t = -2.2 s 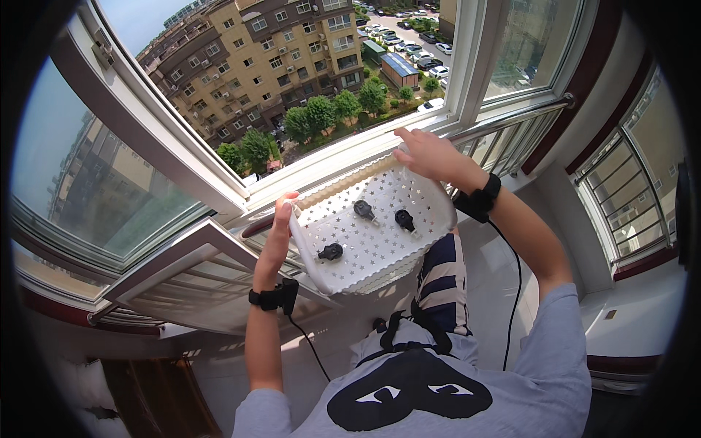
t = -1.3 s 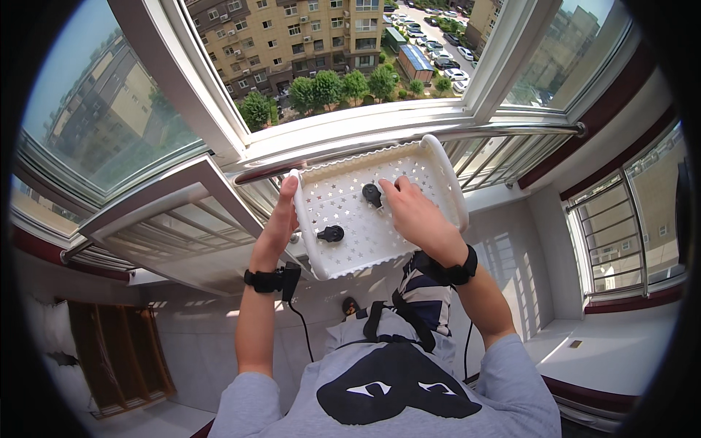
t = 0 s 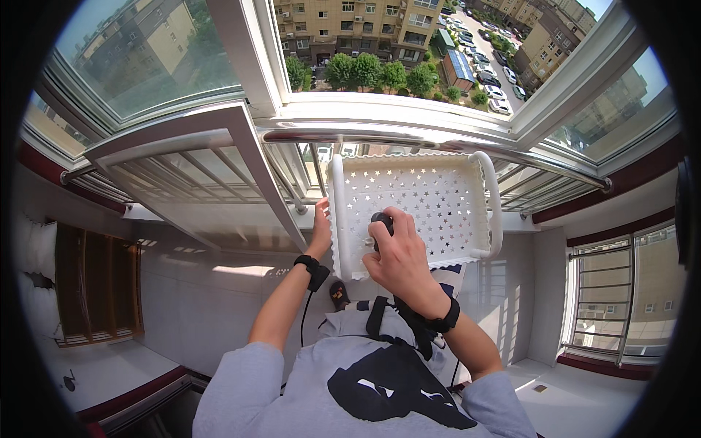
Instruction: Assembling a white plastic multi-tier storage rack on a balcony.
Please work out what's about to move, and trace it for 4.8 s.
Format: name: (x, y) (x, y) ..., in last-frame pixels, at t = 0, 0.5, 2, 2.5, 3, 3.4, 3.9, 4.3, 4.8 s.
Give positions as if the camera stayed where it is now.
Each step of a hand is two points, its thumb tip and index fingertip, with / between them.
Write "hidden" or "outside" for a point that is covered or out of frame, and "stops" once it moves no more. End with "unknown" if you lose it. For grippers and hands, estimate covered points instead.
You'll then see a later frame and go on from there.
white plastic multi-tier storage rack: (412, 215) (420, 218) (464, 231) (455, 230) (436, 234) (400, 219) (353, 226) (332, 237) (348, 226)
black caster wheel: (381, 223) (415, 246) (465, 291) (486, 293) (516, 283) (478, 260) (426, 257) (402, 255) (431, 255)
left hand: (333, 217)/(334, 206) (344, 218)/(344, 208) (442, 223)/(436, 200) (328, 215)/(311, 190) (271, 230)/(269, 219) (250, 222)/(242, 210) (251, 238)/(229, 205) (263, 256)/(238, 218) (401, 253)/(370, 179)
right hand: (379, 252)/(377, 233) (416, 271)/(423, 262) (459, 285)/(466, 269) (498, 272)/(489, 273) (525, 261)/(518, 261) (483, 239)/(479, 246) (426, 242)/(424, 246) (398, 242)/(399, 247) (428, 230)/(427, 233)

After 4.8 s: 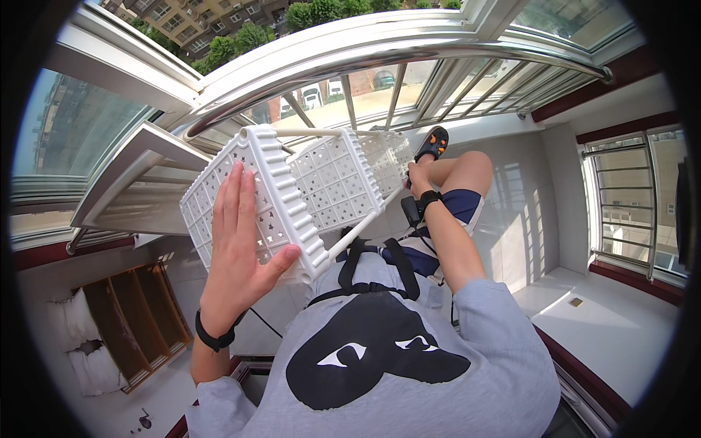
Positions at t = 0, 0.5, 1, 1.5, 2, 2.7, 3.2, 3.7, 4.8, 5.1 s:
white plastic multi-tier storage rack: (296, 197) (332, 177) (346, 147) (310, 144) (324, 168) (343, 164) (457, 105) (343, 172) (371, 162) (357, 154)
black caster wheel: (404, 198) (449, 204) (465, 188) (438, 145) hidden hidden hidden hidden (480, 146) (477, 135)
left hand: (297, 247)/(245, 171) (427, 232)/(423, 149) (241, 174)/(209, 137) (226, 227)/(233, 197) (272, 211)/(285, 200) (259, 243)/(277, 216) (284, 261)/(283, 186) (222, 230)/(247, 188) (203, 230)/(217, 186) (159, 249)/(186, 190)
right hand: (407, 164)/(408, 167) (452, 170)/(424, 173) (462, 157)/(442, 161) (423, 113)/(402, 114) (404, 122)/(401, 122) (426, 145)/(429, 163) (563, 110)/(547, 128) (427, 155)/(420, 170) (462, 142)/(457, 149) (473, 137)/(448, 137)

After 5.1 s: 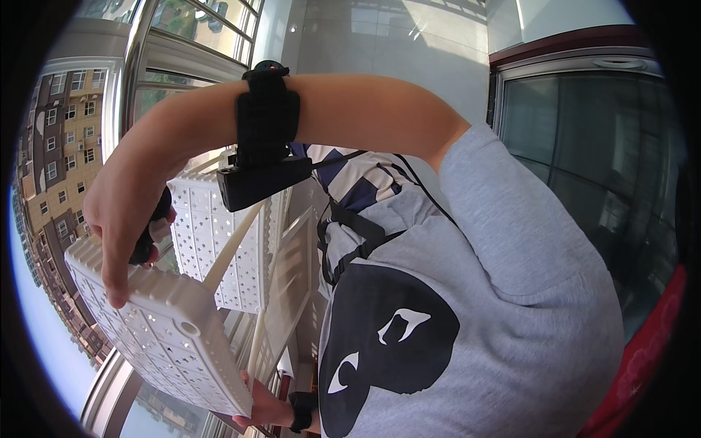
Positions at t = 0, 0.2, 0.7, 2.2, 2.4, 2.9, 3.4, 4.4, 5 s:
white plastic multi-tier storage rack: (197, 285) (218, 272) (242, 260) (317, 307) (326, 294) (296, 271) (289, 281) (262, 310) (260, 318)
black caster wheel: (153, 219) (172, 192) hidden (333, 298) (341, 291) (318, 219) (283, 210) (205, 258) (202, 255)
left hand: (233, 415)/(211, 379) (234, 371)/(218, 343) (256, 385)/(253, 367) (352, 384)/(333, 365) (355, 371)/(333, 356) (275, 349)/(283, 317) (241, 307)/(251, 285) (235, 332)/(241, 306) (235, 336)/(249, 321)
right hand: (133, 311)/(158, 260) (150, 274)/(172, 239) (225, 378)/(222, 357) (366, 327)/(336, 289) (374, 314)/(334, 278) (343, 254)/(319, 214) (257, 195)/(259, 166) (213, 258)/(187, 259) (221, 254)/(201, 269)

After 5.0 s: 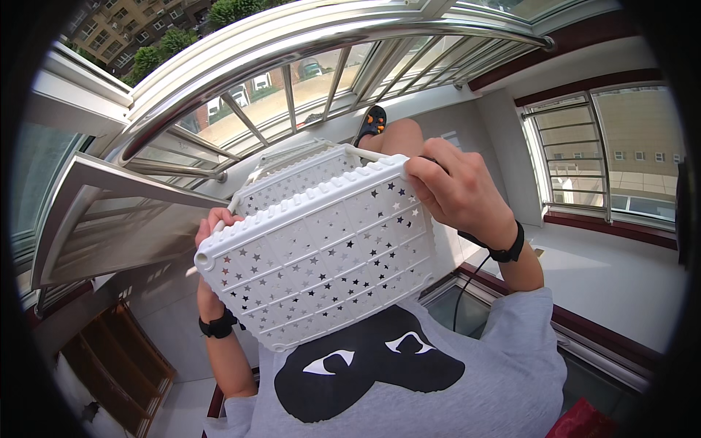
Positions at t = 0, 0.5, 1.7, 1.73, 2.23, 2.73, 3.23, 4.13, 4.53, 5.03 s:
white plastic multi-tier storage rack: (318, 243) (321, 241) (317, 273) (326, 270) (326, 270) (326, 270) (326, 270) (322, 268) (327, 263) (334, 242)
black caster wheel: (427, 164) (437, 171) (439, 178) stops
black caster wheel: hidden hidden (520, 243) (510, 266) (397, 284) (358, 318) (210, 309) (159, 275) (169, 271) (170, 253)
black caster wheel: hidden hidden hidden hidden (426, 298) (396, 331) (425, 323) (477, 257) (480, 274) (463, 289)
left hand: (199, 219)/(232, 225) (203, 217)/(232, 227) (187, 235)/(196, 229) (183, 241)/(191, 234) (364, 320)/(384, 274) (339, 333)/(361, 297) (235, 316)/(221, 294) (176, 275)/(166, 252) (189, 270)/(177, 251) (199, 241)/(195, 227)
right hand: (415, 178)/(414, 166) (422, 185)/(415, 173) (469, 278)/(475, 217) (453, 297)/(452, 241) (410, 226)/(354, 223) (365, 284)/(312, 263) (413, 280)/(378, 276) (482, 255)/(479, 211) (475, 278)/(484, 237) (451, 291)/(455, 277)

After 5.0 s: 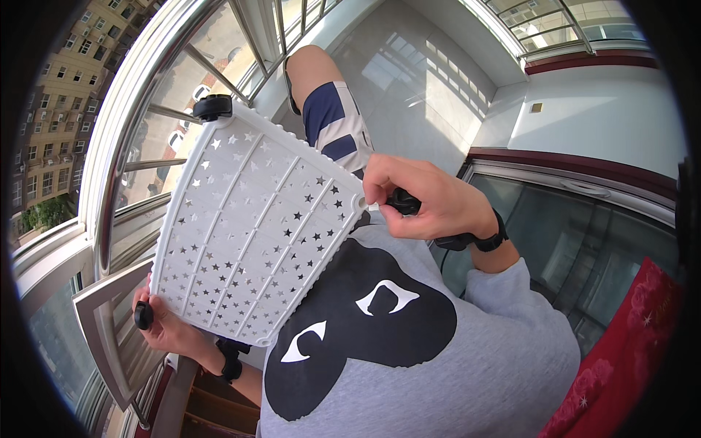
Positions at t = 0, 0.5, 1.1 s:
white plastic multi-tier storage rack: (254, 224) (272, 212) (276, 215)
black caster wheel: (143, 315) (199, 280) (207, 280)
black caster wheel: (402, 201) (373, 160) (352, 146)
left hand: (154, 295)/(151, 286) (208, 268)/(203, 264) (214, 271)/(210, 266)
right hand: (392, 210)/(376, 194) (363, 167)/(362, 156) (345, 156)/(344, 138)

